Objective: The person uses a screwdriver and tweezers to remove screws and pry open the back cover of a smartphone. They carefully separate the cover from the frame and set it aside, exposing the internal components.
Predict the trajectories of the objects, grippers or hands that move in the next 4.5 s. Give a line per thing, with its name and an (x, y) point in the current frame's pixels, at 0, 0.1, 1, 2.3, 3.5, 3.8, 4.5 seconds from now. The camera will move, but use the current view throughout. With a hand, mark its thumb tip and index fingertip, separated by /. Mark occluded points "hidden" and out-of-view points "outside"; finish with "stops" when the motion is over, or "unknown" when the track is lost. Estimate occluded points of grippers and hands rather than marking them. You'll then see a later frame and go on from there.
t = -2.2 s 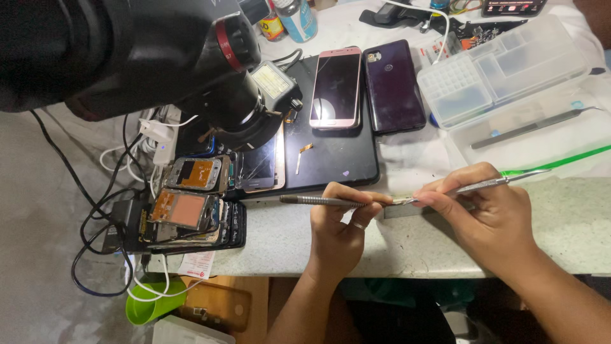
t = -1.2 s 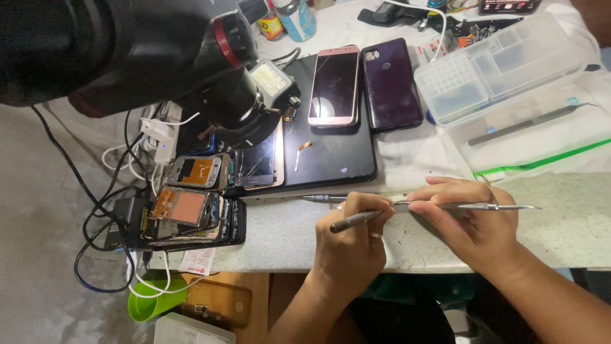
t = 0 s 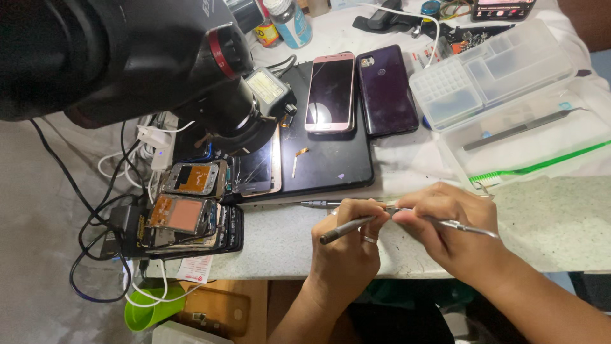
gray ribbed-handle precision tool: (351, 226) (349, 228) (355, 224) (356, 206) (335, 204) (349, 214) (365, 215)
silver double-ended pry tool: (443, 222) (443, 216) (431, 217) (439, 197) (437, 187) (438, 192) (438, 203)
left hand: (386, 213)/(373, 210) (385, 212)/(374, 209) (384, 213)/(374, 211) (378, 212)/(374, 207) (376, 203)/(365, 201) (376, 209)/(373, 208) (375, 217)/(374, 212)
right hand: (394, 217)/(413, 205) (393, 215)/(416, 202) (390, 210)/(403, 202) (395, 204)/(415, 199) (399, 196)/(419, 192) (398, 199)/(417, 194) (398, 210)/(412, 206)

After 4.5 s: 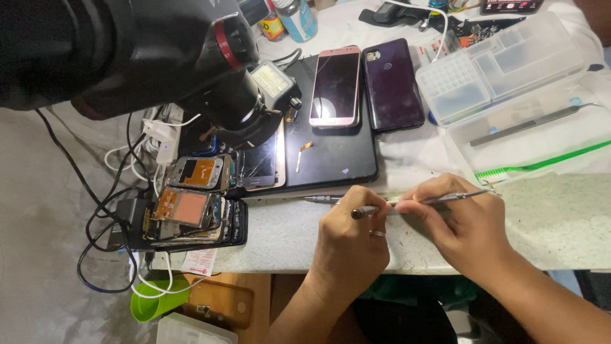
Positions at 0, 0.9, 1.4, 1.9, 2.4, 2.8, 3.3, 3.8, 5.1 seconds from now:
gray ribbed-handle precision tool: (368, 210) (339, 212) (326, 209) (345, 203) (377, 187) (334, 203) (329, 211) (363, 199) (321, 204)
silver double-ended pry tool: (443, 199) (448, 217) (444, 206) (455, 204) (452, 203) (453, 208) (451, 212) (449, 212) (452, 206)
left hand: (379, 213)/(378, 207) (375, 206)/(373, 204) (370, 205)/(363, 201) (379, 199)/(371, 198) (374, 202)/(377, 196) (375, 202)/(368, 201) (370, 205)/(362, 206) (379, 202)/(374, 204) (365, 199)/(352, 199)
right hand: (402, 205)/(416, 202) (399, 217)/(400, 210) (398, 212)/(400, 204) (402, 210)/(406, 199) (400, 210)/(402, 198) (399, 212)/(405, 201) (398, 217)/(405, 205) (398, 216)/(402, 204) (399, 208)/(405, 197)

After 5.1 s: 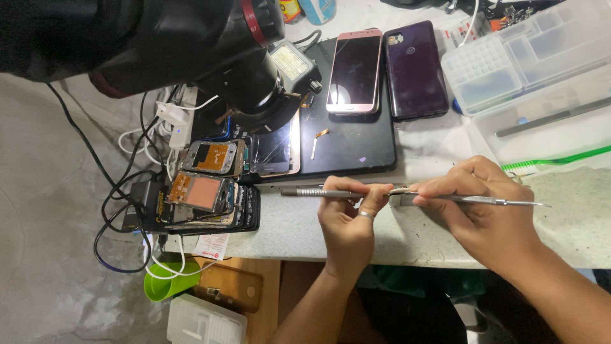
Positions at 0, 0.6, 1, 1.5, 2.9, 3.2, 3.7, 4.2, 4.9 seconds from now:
gray ribbed-handle precision tool: (334, 193) (352, 195) (365, 195) (357, 195) (351, 200) (355, 198) (355, 197) (347, 204) (373, 190)
silver double-ended pry tool: (472, 199) (464, 205) (462, 210) (455, 208) (455, 207) (455, 211) (455, 208) (458, 208) (461, 210)
left hand: (380, 190)/(365, 189) (390, 194)/(378, 195) (391, 198)/(385, 198) (392, 194)/(384, 195) (386, 198)/(377, 194) (387, 198)/(380, 197) (385, 199)/(380, 198) (388, 197)/(380, 197) (390, 200)/(386, 195)
right hand: (415, 200)/(422, 188) (413, 209)/(420, 199) (409, 212)/(422, 201) (406, 209)/(418, 201) (407, 207)/(420, 202) (406, 208)/(419, 202) (407, 207)/(419, 202) (410, 206)/(421, 203) (412, 208)/(422, 202)

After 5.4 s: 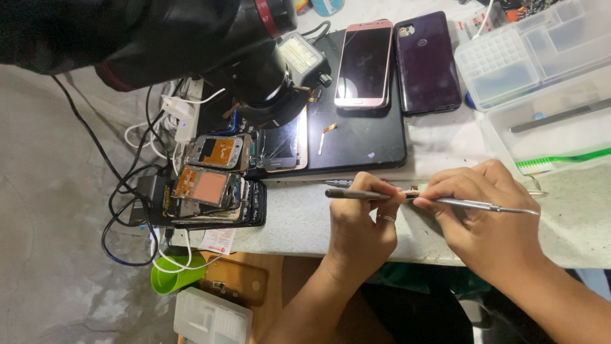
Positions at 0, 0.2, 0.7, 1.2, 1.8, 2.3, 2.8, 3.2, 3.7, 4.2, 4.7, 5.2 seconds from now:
gray ribbed-handle precision tool: (362, 195) (354, 195) (349, 206) (363, 196) (363, 193) (353, 198) (347, 204) (346, 208) (348, 207) (351, 206) (347, 209) (362, 199)
silver double-ended pry tool: (470, 204) (470, 201) (468, 205) (467, 209) (463, 204) (463, 202) (476, 211) (467, 211) (461, 207) (461, 207) (452, 213) (452, 213)
left hand: (400, 193)/(391, 193) (396, 194)/(385, 192) (394, 199)/(381, 197) (401, 195)/(392, 196) (399, 192)/(390, 194) (397, 194)/(386, 193) (392, 200)/(383, 200) (388, 202)/(383, 200) (388, 199)/(381, 200) (394, 202)/(384, 199) (384, 205)/(377, 200) (395, 201)/(383, 200)

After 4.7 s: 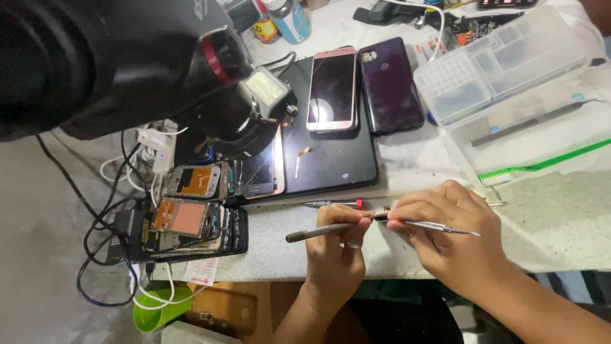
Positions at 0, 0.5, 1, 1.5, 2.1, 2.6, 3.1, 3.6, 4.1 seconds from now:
gray ribbed-handle precision tool: (328, 229) (342, 218) (341, 215) (328, 240) (326, 238) (321, 248) (326, 239) (340, 219) (336, 215)
left hand: (365, 222)/(357, 218) (375, 218)/(362, 217) (375, 216)/(361, 214) (367, 226)/(359, 224) (365, 225)/(358, 223) (360, 233)/(351, 228) (366, 223)/(357, 220) (371, 216)/(360, 214) (372, 212)/(359, 215)

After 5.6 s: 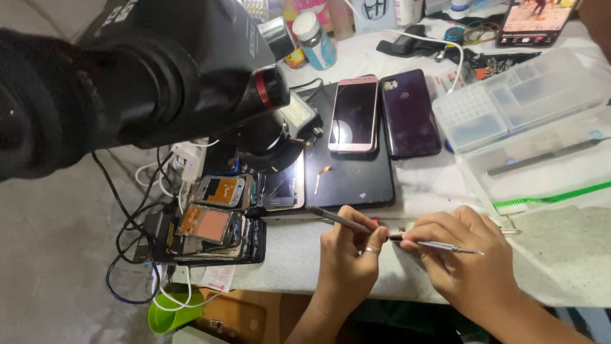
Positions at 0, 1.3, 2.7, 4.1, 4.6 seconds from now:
gray ribbed-handle precision tool: (347, 223) (351, 226) (346, 238) (344, 244) (357, 233)
silver double-ended pry tool: (437, 245) (441, 232) (442, 236) (435, 237) (433, 239)

